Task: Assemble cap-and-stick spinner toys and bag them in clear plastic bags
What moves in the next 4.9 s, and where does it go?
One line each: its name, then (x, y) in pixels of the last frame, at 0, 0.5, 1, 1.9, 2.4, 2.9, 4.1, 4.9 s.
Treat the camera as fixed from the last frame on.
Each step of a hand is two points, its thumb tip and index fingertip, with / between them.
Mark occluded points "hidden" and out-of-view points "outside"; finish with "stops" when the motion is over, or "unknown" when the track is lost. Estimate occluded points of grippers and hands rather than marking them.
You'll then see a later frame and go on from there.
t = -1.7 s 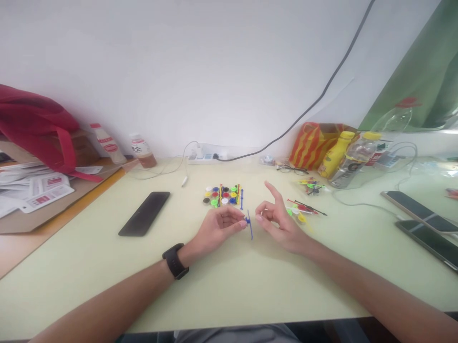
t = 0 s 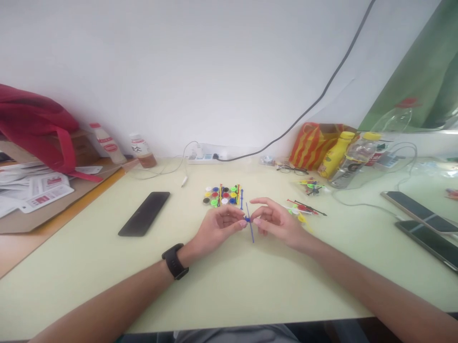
right hand: (255, 222)/(251, 205) (262, 211)/(261, 217) (260, 212)/(267, 234) (252, 227)/(256, 218) (258, 215)/(273, 237) (253, 230)/(255, 222) (255, 221)/(251, 197) (254, 227)/(252, 213)

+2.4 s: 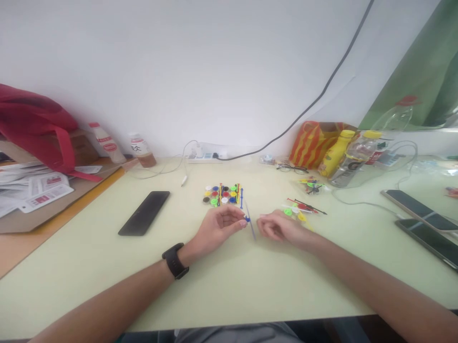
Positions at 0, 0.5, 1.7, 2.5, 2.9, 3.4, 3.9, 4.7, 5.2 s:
blue cap-and-stick spinner: (248, 220) (249, 221) (249, 220) (249, 220) (248, 220) (250, 222) (268, 194) (272, 200) (283, 203)
right hand: (258, 214)/(273, 236) (253, 229)/(255, 221) (255, 220)/(251, 196) (254, 226)/(252, 212) (254, 223)/(273, 238) (252, 228)/(251, 221) (271, 197)/(270, 199) (276, 202)/(275, 205) (286, 205)/(284, 206)

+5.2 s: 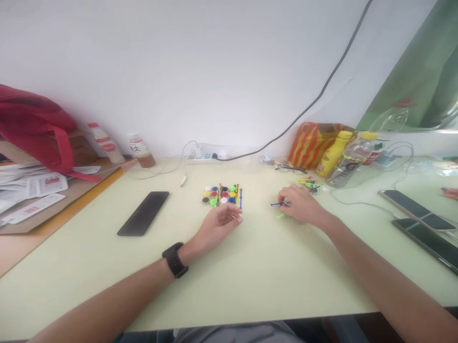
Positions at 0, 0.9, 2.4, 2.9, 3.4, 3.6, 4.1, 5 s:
blue plastic stick: (241, 198) (241, 198) (256, 218) (254, 220) (250, 215) (251, 215) (243, 223) (244, 229)
blue round cap: (231, 200) (231, 200) (238, 218) (241, 224) (240, 224) (241, 224) (245, 225) (246, 228)
left hand: (244, 220)/(242, 216) (239, 221)/(240, 220) (239, 224)/(246, 220) (241, 228)/(242, 224) (245, 229)/(248, 223) (247, 231)/(246, 226) (248, 231)/(253, 227) (250, 236)/(249, 233)
right hand: (285, 205)/(282, 206) (242, 240)/(236, 222) (258, 216)/(254, 222) (258, 217)/(251, 221) (256, 214)/(256, 221) (257, 213)/(259, 222) (251, 222)/(245, 223) (249, 227)/(250, 225)

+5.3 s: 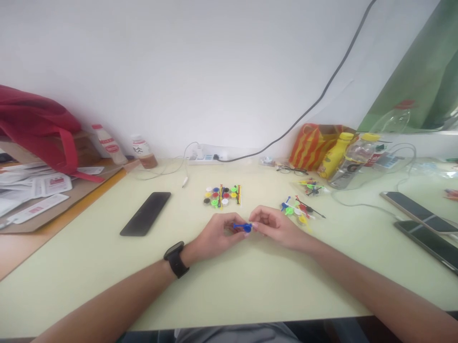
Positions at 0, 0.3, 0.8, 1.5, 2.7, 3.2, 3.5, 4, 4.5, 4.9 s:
left hand: (250, 234)/(249, 233) (251, 235)/(249, 233) (251, 236)/(251, 232) (248, 233)/(247, 231) (247, 223)/(246, 218) (248, 227)/(247, 222) (248, 226)/(247, 220) (249, 227)/(248, 222) (247, 222)/(247, 220) (247, 221)/(246, 220)
right hand: (251, 226)/(252, 226) (251, 227)/(251, 227) (251, 229)/(251, 231) (252, 229)/(252, 229) (262, 214)/(267, 231) (252, 226)/(253, 218) (260, 215)/(262, 227) (251, 228)/(254, 222) (257, 227)/(253, 215) (261, 219)/(264, 231)

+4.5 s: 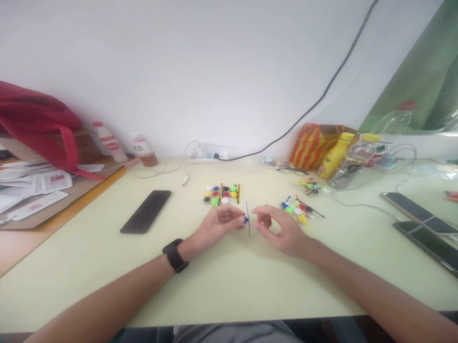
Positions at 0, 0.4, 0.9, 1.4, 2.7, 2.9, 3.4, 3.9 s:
right hand: (257, 226)/(253, 214) (260, 218)/(264, 230) (253, 231)/(246, 214) (258, 223)/(254, 224) (254, 218)/(251, 212) (258, 217)/(277, 243) (253, 225)/(248, 209) (253, 222)/(255, 217)

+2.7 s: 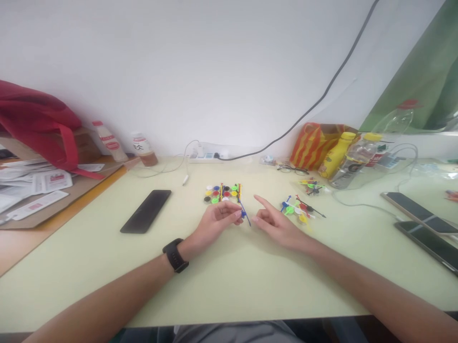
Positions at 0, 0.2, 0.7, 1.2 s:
blue plastic stick: (245, 213) (245, 214) (248, 219) (250, 222)
left hand: (243, 215)/(243, 212) (243, 214)/(242, 211) (247, 219)/(245, 216) (249, 224)/(247, 218)
right hand: (254, 218)/(251, 212) (259, 216)/(278, 243) (254, 225)/(249, 208) (254, 222)/(255, 217)

